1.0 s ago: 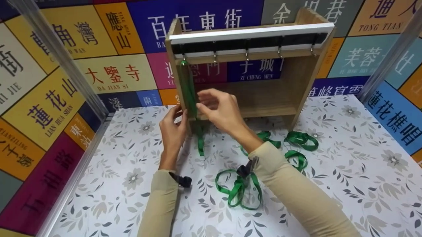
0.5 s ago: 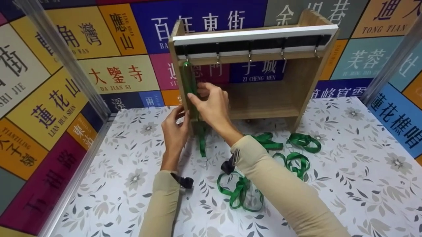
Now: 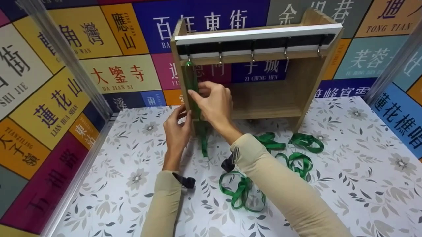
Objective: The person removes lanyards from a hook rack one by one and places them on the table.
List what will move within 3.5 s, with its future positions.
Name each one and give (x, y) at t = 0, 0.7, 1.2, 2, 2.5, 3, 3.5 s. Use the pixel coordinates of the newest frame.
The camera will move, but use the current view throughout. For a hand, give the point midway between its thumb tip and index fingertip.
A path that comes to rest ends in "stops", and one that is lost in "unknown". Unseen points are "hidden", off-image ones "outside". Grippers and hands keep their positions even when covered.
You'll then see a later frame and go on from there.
green lanyard: (196, 109) (195, 109) (207, 110) (206, 121) (219, 142) (216, 150) (212, 154)
right hand: (196, 86) (195, 89) (208, 74) (206, 95) (222, 120) (220, 135) (216, 144)

